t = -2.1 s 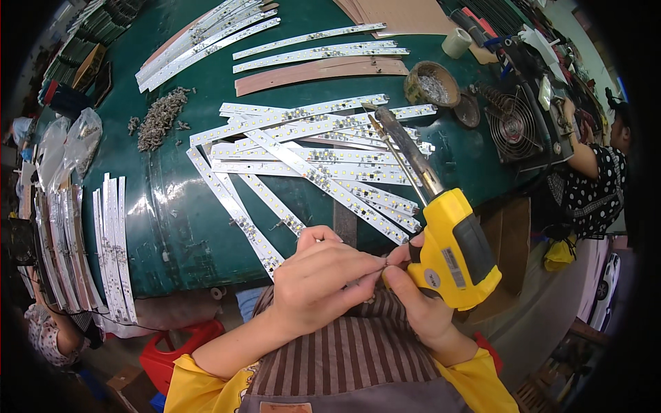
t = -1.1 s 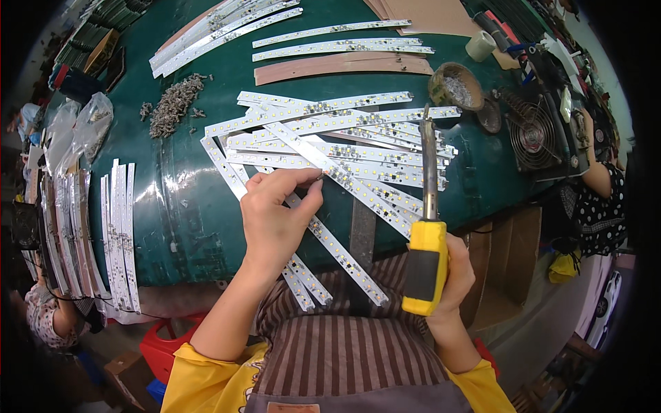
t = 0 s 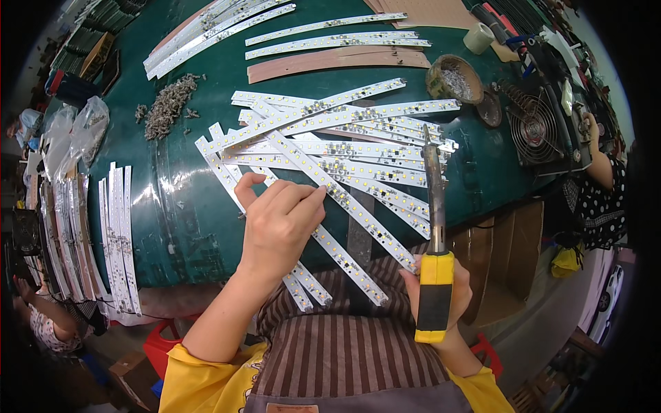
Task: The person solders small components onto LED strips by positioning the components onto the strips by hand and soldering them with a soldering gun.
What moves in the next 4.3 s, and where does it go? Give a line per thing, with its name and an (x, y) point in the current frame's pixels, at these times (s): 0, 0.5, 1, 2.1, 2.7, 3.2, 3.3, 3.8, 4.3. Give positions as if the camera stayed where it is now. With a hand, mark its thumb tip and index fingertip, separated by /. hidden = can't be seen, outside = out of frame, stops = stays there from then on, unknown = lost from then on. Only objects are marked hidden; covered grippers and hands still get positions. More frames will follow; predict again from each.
yellow soldering gun: (437, 260) (451, 264) (430, 242) (448, 233) (448, 230) (437, 244) (431, 250) (408, 263) (426, 254)
white LED strip: (341, 194) (338, 188) (338, 188) (338, 187) (335, 188) (317, 204) (310, 213) (298, 214) (307, 219)
small grey component: hidden hidden hidden hidden hidden hidden (196, 124) (229, 128) (326, 170)
left hand: (316, 203)/(323, 194) (317, 200)/(315, 193) (322, 198)/(316, 193) (324, 200)/(319, 191) (320, 202)/(314, 191) (187, 131)/(179, 126) (193, 130)/(187, 123) (227, 141)/(224, 126) (320, 178)/(317, 171)
right hand: (400, 277)/(438, 256) (416, 300)/(431, 278) (415, 283)/(422, 261) (409, 271)/(438, 245) (411, 265)/(433, 244) (391, 289)/(409, 266) (388, 293)/(410, 267) (373, 298)/(403, 270) (383, 292)/(412, 265)

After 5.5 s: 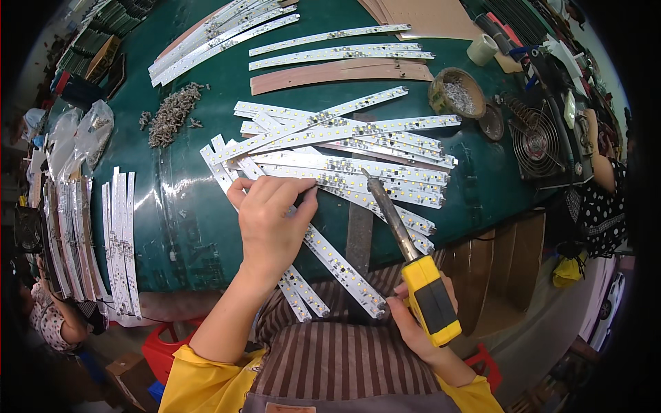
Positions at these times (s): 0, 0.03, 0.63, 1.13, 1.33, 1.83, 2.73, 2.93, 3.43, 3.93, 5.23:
yellow soldering gun: (419, 271) (419, 270) (480, 222) (443, 183) (457, 212) (445, 255) (414, 251) (414, 251) (431, 247) (424, 251) (418, 251)
white LED strip: (346, 183) (346, 183) (346, 183) (345, 185) (342, 194) (335, 210) (334, 204) stops
small grey component: (316, 184) (316, 184) (318, 188) (320, 187) (317, 195) (320, 209) stops
left hand: (311, 194)/(310, 186) (310, 194)/(310, 186) (309, 196)/(311, 186) (315, 196)/(313, 189) (310, 202)/(309, 196) (310, 220)/(311, 212) (312, 218)/(305, 216) (313, 218)/(305, 215) (314, 216)/(306, 212) (313, 216)/(307, 208) (311, 214)/(309, 204)
right hand: (386, 303)/(411, 280) (386, 303)/(410, 280) (435, 253)/(466, 233) (441, 216)/(459, 198) (438, 244)/(462, 228) (423, 277)/(440, 266) (404, 294)/(412, 273) (405, 294)/(412, 272) (420, 288)/(428, 260) (418, 292)/(425, 261) (405, 293)/(415, 272)

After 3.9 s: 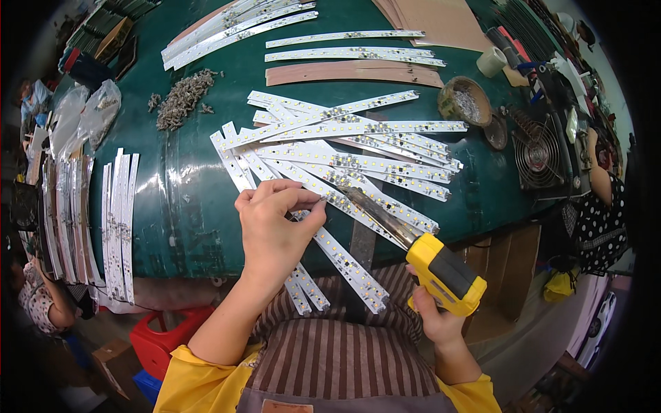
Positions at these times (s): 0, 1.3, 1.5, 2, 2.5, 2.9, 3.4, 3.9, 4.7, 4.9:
yellow soldering gun: (424, 251) (419, 251) (419, 251) (417, 253) (409, 254) (413, 249) (418, 250) (413, 249) (426, 246) (416, 249)
right hand: (416, 291)/(425, 261) (405, 291)/(415, 271) (411, 295)/(421, 260) (405, 292)/(415, 271) (399, 290)/(407, 273) (405, 289)/(414, 264) (413, 288)/(417, 265) (401, 288)/(410, 269) (412, 289)/(424, 258) (402, 291)/(411, 268)

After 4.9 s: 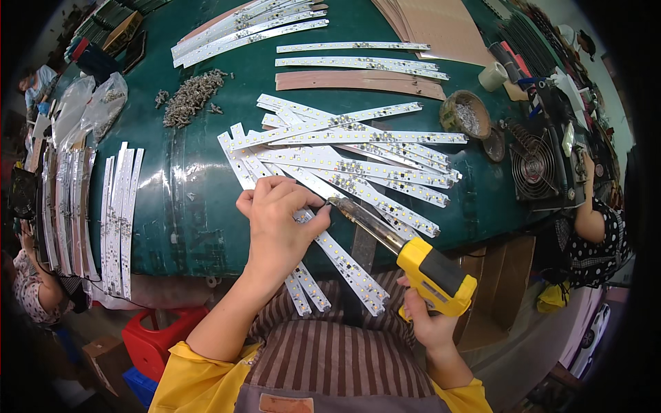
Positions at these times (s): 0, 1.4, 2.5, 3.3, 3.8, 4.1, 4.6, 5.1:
yellow soldering gun: (414, 255) (469, 246) (463, 273) (441, 265) (400, 281) (398, 286) (455, 218) (467, 257)
white LED strip: (343, 202) (344, 203) (330, 212) (330, 210) (309, 216) (307, 224) (316, 241) (316, 241)
white LED strip: (366, 189) (366, 189) (366, 189) (366, 189) (366, 189) (366, 189) (356, 190) (347, 200)
small grey component: hidden hidden hidden (228, 113) (219, 123) (289, 176) (330, 183) (327, 191)
left hand: (318, 213)/(313, 208) (320, 212)/(313, 208) (206, 144)/(202, 136) (229, 115)/(223, 117) (213, 130)/(214, 121) (282, 183)/(282, 171) (324, 191)/(321, 183) (319, 201)/(319, 193)
right hand: (400, 295)/(409, 273) (416, 270)/(444, 258) (401, 300)/(429, 277) (381, 304)/(396, 282) (348, 310)/(366, 295) (346, 317)/(367, 297) (425, 247)/(454, 232) (414, 273)/(443, 260)

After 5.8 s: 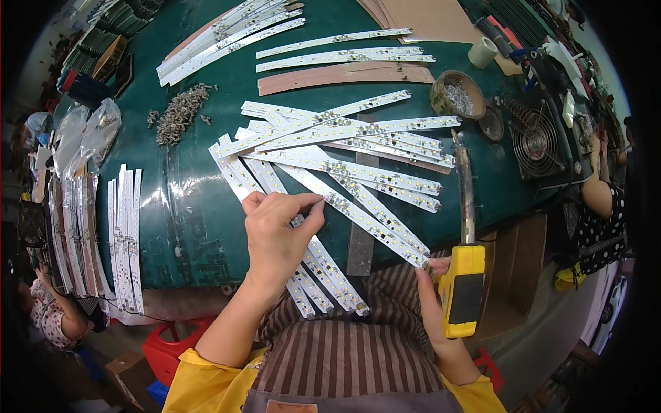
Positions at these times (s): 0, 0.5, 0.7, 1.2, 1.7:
yellow soldering gun: (468, 256) (466, 259) (467, 254) (448, 251) (448, 241)
left hand: (316, 207)/(315, 202) (318, 211)/(321, 203) (316, 210)/(321, 199) (320, 220)/(322, 210) (325, 216)/(326, 205)

